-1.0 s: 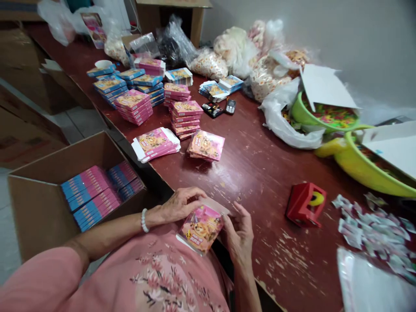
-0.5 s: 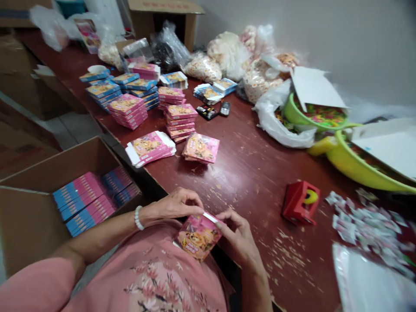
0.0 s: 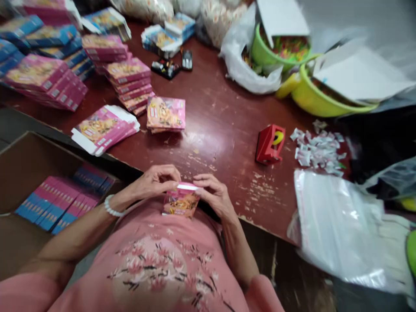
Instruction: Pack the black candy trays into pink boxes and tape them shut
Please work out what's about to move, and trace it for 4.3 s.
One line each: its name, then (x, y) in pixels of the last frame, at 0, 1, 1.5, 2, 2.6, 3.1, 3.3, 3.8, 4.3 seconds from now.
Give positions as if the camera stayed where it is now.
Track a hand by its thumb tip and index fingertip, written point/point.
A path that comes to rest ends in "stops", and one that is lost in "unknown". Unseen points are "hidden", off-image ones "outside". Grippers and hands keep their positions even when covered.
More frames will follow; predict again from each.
pink printed candy box: (181, 201) (176, 198) (177, 198) (177, 196) (174, 198) (172, 196) (175, 177) (176, 183) (180, 170)
left hand: (179, 185)/(177, 188) (173, 184)/(176, 184) (174, 185)/(174, 181) (175, 183)/(175, 181) (172, 189)/(177, 183) (168, 187)/(176, 183) (159, 174)/(162, 165) (171, 178)/(176, 172) (158, 163)/(159, 156)
right hand: (195, 190)/(194, 185) (185, 187)/(181, 184) (275, 150)/(275, 158) (272, 160)/(274, 166) (179, 187)/(183, 173) (178, 192)/(189, 172) (182, 189)/(189, 176) (172, 175)/(170, 155) (191, 179)/(191, 166)

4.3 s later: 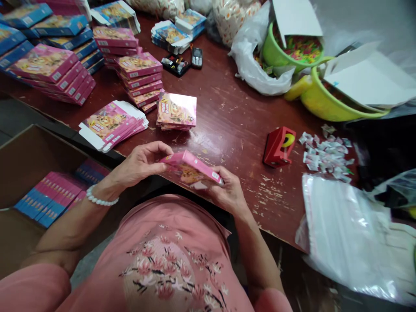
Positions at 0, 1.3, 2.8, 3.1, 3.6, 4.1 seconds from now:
pink printed candy box: (192, 171) (194, 162) (180, 162) (186, 164) (189, 167) (195, 169)
black candy tray: (176, 65) (178, 63) (209, 165) (210, 166) (214, 163) (219, 163)
left hand: (171, 163)/(171, 155) (193, 170)/(194, 150) (180, 181)/(181, 143) (184, 184)/(188, 146) (186, 185)/(191, 149) (187, 185)/(200, 150)
right hand: (202, 180)/(203, 167) (173, 75)/(184, 57) (208, 183)/(209, 147) (203, 186)/(203, 144) (202, 171)/(217, 145) (213, 175)/(219, 144)

